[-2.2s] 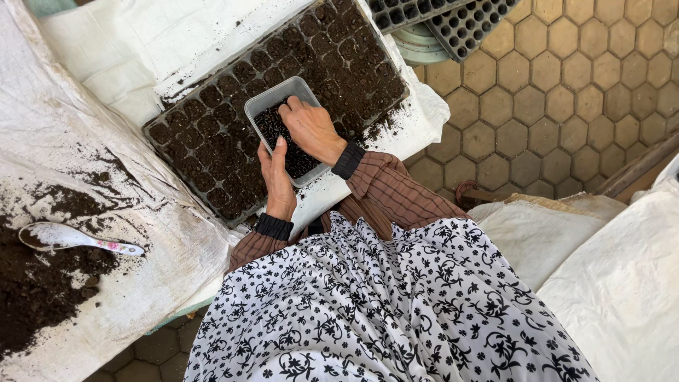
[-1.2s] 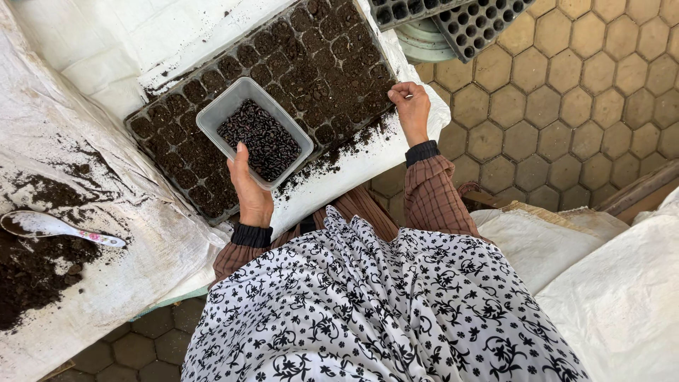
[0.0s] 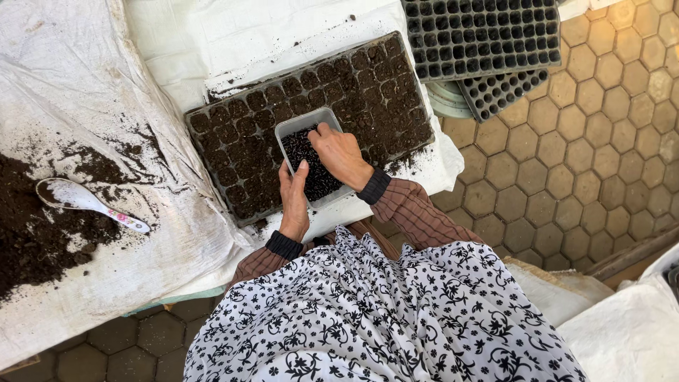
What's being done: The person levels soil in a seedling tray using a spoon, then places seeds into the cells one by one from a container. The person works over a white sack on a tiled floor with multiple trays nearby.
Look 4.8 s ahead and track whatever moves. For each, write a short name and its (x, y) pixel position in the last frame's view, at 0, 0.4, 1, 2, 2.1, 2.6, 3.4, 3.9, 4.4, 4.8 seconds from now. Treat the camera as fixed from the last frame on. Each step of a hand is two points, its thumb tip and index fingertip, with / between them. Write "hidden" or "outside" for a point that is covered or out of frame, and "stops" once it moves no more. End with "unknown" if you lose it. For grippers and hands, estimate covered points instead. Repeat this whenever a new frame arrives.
clear plastic container of black seeds: (314, 157) (321, 145) (304, 165) (332, 155) (334, 156) (314, 163) (304, 170) (326, 162) stops
left hand: (303, 163)/(292, 154) (309, 153)/(302, 146) (292, 176)/(286, 168) (323, 165)/(310, 157) (325, 165)/(312, 157) (303, 175)/(292, 166) (294, 182)/(284, 173) (317, 171)/(305, 163) stops
right hand: (319, 146)/(318, 139) (332, 133)/(330, 126) (378, 62)/(380, 60) (333, 145)/(328, 137) (335, 147)/(331, 139) (385, 88)/(383, 86) (385, 81)/(388, 81) (329, 156)/(324, 146) (338, 164)/(335, 156) (354, 140)/(351, 134)

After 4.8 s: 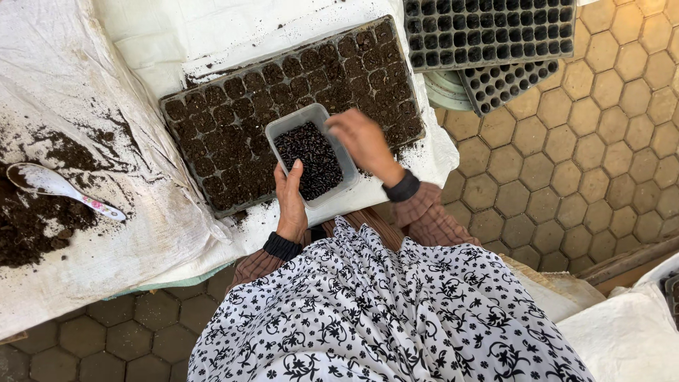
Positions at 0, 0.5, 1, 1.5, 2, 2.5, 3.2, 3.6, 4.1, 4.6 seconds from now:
clear plastic container of black seeds: (311, 155) (305, 158) (306, 155) (316, 150) (316, 155) (302, 151) (303, 148) (319, 160) (324, 161) (310, 150)
left hand: (296, 163)/(288, 154) (293, 170)/(285, 159) (294, 168)/(284, 158) (304, 158)/(293, 148) (302, 161)/(297, 150) (287, 160)/(280, 149) (288, 158)/(283, 148) (305, 164)/(295, 151) (309, 164)/(306, 154) (296, 158)/(288, 147)
right hand: (336, 129)/(333, 123) (381, 82)/(385, 80) (380, 83)/(382, 77) (318, 145)/(316, 135) (314, 150)/(317, 147) (394, 101)/(395, 97) (391, 98)/(395, 95) (312, 151)/(310, 135) (316, 157)/(319, 152) (403, 114)/(405, 112)

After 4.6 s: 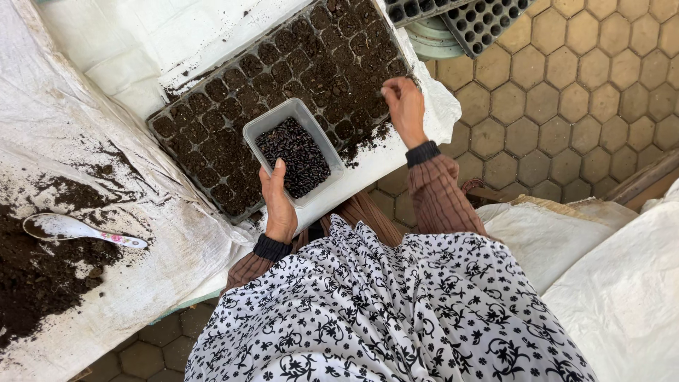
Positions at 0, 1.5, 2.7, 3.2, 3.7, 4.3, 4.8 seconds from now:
clear plastic container of black seeds: (293, 152) (295, 157) (290, 162) (287, 163) (305, 158) (280, 158) (269, 163)
left hand: (278, 164)/(272, 153) (281, 167)/(281, 157) (276, 174)/(274, 164) (274, 175)/(271, 165) (290, 167)/(283, 156) (266, 175)/(263, 164) (256, 181)/(251, 171)
right hand: (383, 90)/(384, 87) (300, 167)/(296, 160) (392, 98)/(393, 95) (380, 98)/(381, 93) (300, 149)/(297, 139) (319, 49)/(321, 46) (312, 38)/(315, 37)

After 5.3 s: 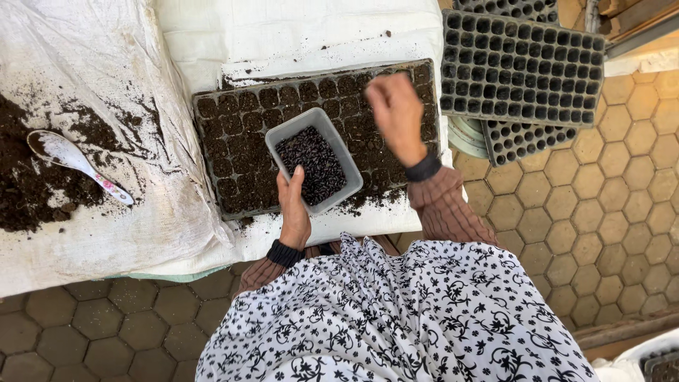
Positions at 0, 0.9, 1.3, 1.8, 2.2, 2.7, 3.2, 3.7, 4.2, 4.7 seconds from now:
clear plastic container of black seeds: (313, 161) (330, 158) (321, 164) (322, 165) (327, 166) (333, 172) (325, 171) (323, 174) (330, 174) (329, 176)
left hand: (299, 170)/(291, 161) (314, 164)/(309, 153) (306, 173)/(300, 162) (307, 175)/(301, 165) (316, 174)/(306, 163) (320, 177)/(312, 164) (309, 180)/(302, 169) (307, 185)/(303, 173) (317, 180)/(312, 168) (315, 179)/(314, 170)
right hand: (368, 94)/(370, 90) (328, 149)/(330, 143) (401, 103)/(403, 101) (394, 103)/(397, 102) (341, 149)/(341, 143) (324, 168)/(327, 164) (401, 121)/(402, 120) (398, 117)/(401, 117) (336, 178)/(333, 169) (324, 185)/(325, 179)

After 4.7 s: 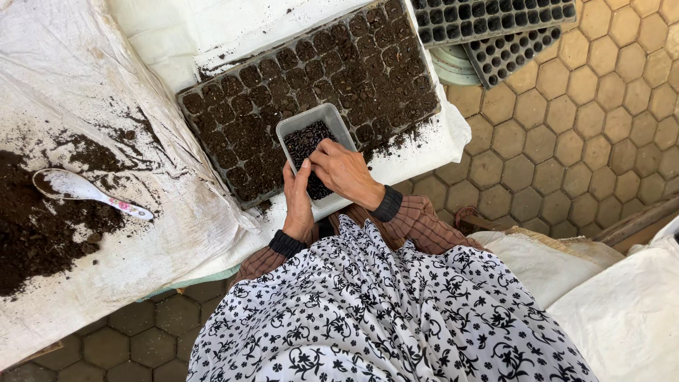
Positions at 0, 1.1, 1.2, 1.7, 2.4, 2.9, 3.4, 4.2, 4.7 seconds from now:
clear plastic container of black seeds: (317, 155) (312, 152) (312, 153) (320, 153) (316, 154) (314, 150) (323, 152) (331, 153) (311, 152)
left hand: (304, 162)/(301, 152) (299, 166)/(294, 155) (298, 166)/(293, 154) (307, 162)/(300, 151) (300, 162)/(297, 152) (300, 161)/(295, 152) (310, 159)/(301, 151) (318, 160)/(316, 152) (298, 161)/(292, 150)
right hand: (314, 166)/(314, 159) (381, 93)/(384, 93) (381, 92)/(385, 92) (326, 163)/(322, 155) (385, 111)/(386, 111) (387, 105)/(390, 106) (349, 144)/(347, 138) (330, 165)/(331, 160) (402, 114)/(404, 111)

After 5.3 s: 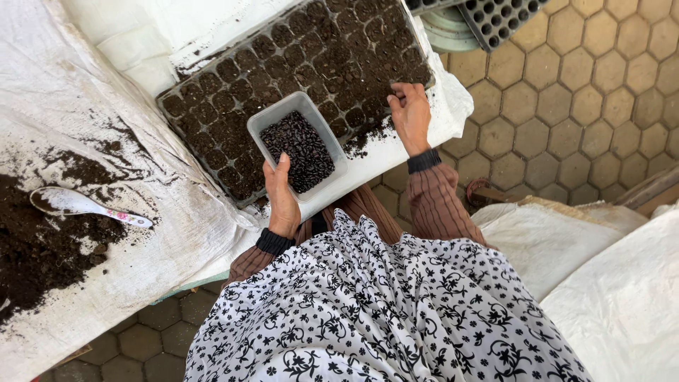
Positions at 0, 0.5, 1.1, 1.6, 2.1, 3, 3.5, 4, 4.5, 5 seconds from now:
clear plastic container of black seeds: (297, 146) (319, 146) (301, 137) (286, 145) (282, 146) (301, 139) (285, 157) (286, 154) (287, 151) (304, 145)
left hand: (283, 157)/(279, 147) (304, 154)/(293, 144) (287, 149)/(282, 139) (271, 162)/(267, 151) (268, 162)/(264, 152) (286, 154)/(279, 143) (271, 173)/(266, 163) (273, 171)/(265, 162) (273, 168)/(269, 156) (291, 158)/(281, 146)
right hand: (390, 97)/(393, 89) (320, 141)/(315, 131) (316, 115)/(316, 112) (329, 26)/(331, 25) (327, 26)/(329, 22) (305, 115)/(303, 108) (331, 41)/(334, 40) (330, 39)/(330, 38) (344, 36)/(340, 34) (306, 145)/(301, 138)

